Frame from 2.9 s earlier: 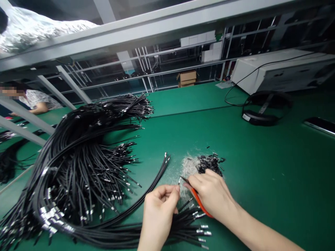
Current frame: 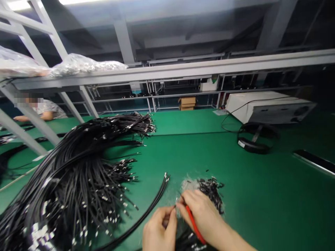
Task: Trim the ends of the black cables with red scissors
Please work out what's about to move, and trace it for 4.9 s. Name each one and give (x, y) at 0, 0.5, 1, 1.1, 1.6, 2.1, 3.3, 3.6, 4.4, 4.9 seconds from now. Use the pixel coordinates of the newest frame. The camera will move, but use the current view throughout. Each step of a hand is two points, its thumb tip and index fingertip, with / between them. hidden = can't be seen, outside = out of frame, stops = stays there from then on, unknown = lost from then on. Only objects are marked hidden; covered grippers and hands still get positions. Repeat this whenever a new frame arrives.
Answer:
red scissors: (191, 218) (191, 225) (191, 223) (191, 223) (193, 226) (202, 213) (193, 218) (191, 223) (192, 226) (199, 215)
right hand: (182, 204)/(184, 209) (183, 217)/(186, 213) (186, 213)/(187, 214) (187, 210)/(187, 214) (193, 210)/(188, 217) (182, 201)/(183, 203) (184, 201)/(184, 208) (180, 218)/(187, 211) (186, 222)/(188, 218) (183, 204)/(182, 200)

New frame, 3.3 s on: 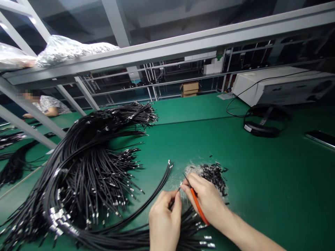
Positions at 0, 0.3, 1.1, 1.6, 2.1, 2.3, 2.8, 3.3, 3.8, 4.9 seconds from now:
red scissors: (195, 199) (194, 202) (194, 205) (201, 196) (203, 196) (202, 198) (199, 200) (195, 203) (196, 203) (210, 194)
left hand: (180, 195)/(182, 194) (178, 188)/(180, 198) (180, 193)/(182, 197) (180, 195)/(183, 196) (178, 199)/(181, 197) (177, 198)/(182, 194) (177, 190)/(179, 196) (180, 191)/(181, 196) (180, 193)/(181, 200) (170, 187)/(171, 189)
right hand: (186, 184)/(186, 190) (183, 199)/(190, 192) (188, 201)/(191, 198) (185, 187)/(184, 183) (182, 190)/(186, 194) (183, 189)/(186, 195) (185, 191)/(190, 190) (187, 194)/(191, 195) (193, 189)/(193, 197) (196, 199)/(200, 190)

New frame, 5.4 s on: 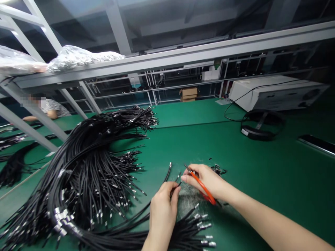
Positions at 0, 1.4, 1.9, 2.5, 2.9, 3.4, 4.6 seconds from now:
red scissors: (202, 185) (193, 204) (202, 208) (200, 209) (206, 207) (203, 198) (203, 197)
black cable: (178, 185) (181, 195) (179, 195) (183, 196) (184, 195) (183, 199) (179, 189)
black cable: (175, 181) (174, 187) stops
left hand: (177, 187)/(180, 189) (182, 200)/(186, 198) (181, 196)/(184, 204) (185, 197)/(186, 207) (186, 197)/(187, 205) (186, 199)/(188, 201) (178, 198)/(181, 194)
right hand: (184, 178)/(188, 179) (186, 188)/(187, 196) (191, 196)/(193, 197) (195, 198)/(196, 199) (198, 196)/(201, 196) (187, 194)/(188, 196) (187, 183)/(185, 183)

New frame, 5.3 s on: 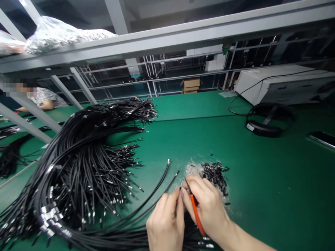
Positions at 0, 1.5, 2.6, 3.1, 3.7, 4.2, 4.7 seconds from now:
red scissors: (194, 206) (198, 206) (208, 202) (217, 204) (210, 190) (200, 203) (198, 201)
black cable: (180, 190) (181, 191) (185, 198) hidden hidden hidden hidden
black cable: (171, 182) (171, 182) (171, 182) (172, 177) (178, 194) (180, 195) (179, 187)
left hand: (180, 200)/(181, 192) (182, 191)/(183, 198) (185, 199)/(185, 198) (169, 173)/(168, 175) (181, 195)/(183, 201) (183, 199)/(186, 198) (181, 190)/(182, 195)
right hand: (187, 189)/(183, 191) (190, 199)/(193, 194) (190, 195)/(192, 200) (201, 210)/(199, 207) (195, 176)/(197, 183) (183, 190)/(185, 196) (188, 190)/(193, 195)

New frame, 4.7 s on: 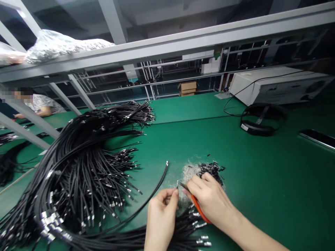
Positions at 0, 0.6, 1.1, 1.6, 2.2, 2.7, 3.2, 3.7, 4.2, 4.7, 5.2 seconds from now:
red scissors: (195, 202) (195, 203) (195, 204) (201, 193) (199, 201) (201, 200) (200, 204) (209, 193) (201, 214) (202, 210) (207, 197)
black cable: (176, 188) (178, 189) (180, 191) (179, 190) (179, 192) (178, 190) (179, 191) (183, 197) stops
left hand: (179, 191)/(179, 197) (182, 191)/(182, 196) (182, 191)/(183, 196) (183, 193)/(180, 190) (180, 194)/(178, 191) (177, 197)/(177, 193) (179, 196)/(181, 194) (185, 200)/(187, 206) (183, 198)/(185, 202) (183, 199)/(186, 199) (180, 199)/(181, 198)
right hand: (185, 191)/(190, 196) (189, 192)/(192, 195) (196, 191)/(193, 196) (194, 180)/(189, 176) (181, 185)/(185, 193) (184, 183)/(180, 182) (181, 192)/(181, 191) (192, 187)/(195, 187) (194, 203)/(198, 202) (196, 199)/(200, 201) (187, 182)/(193, 196)

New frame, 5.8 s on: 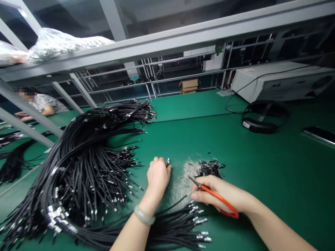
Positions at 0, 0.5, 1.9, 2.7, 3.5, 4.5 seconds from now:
red scissors: (214, 196) (204, 188) (195, 202) (201, 194) (187, 204) (196, 205)
black cable: (167, 165) (182, 186) (179, 190) (180, 188) (179, 190) (178, 191)
black cable: (166, 165) (169, 178) stops
left hand: (166, 165)/(166, 166) (181, 188)/(183, 191) (183, 189)/(184, 192) (184, 191)/(184, 192) (181, 198)/(184, 196) (182, 191)/(183, 197)
right hand: (195, 198)/(199, 202) (190, 174)/(192, 181) (191, 191)/(194, 193) (185, 184)/(187, 186) (185, 185)/(184, 194) (192, 191)/(194, 195)

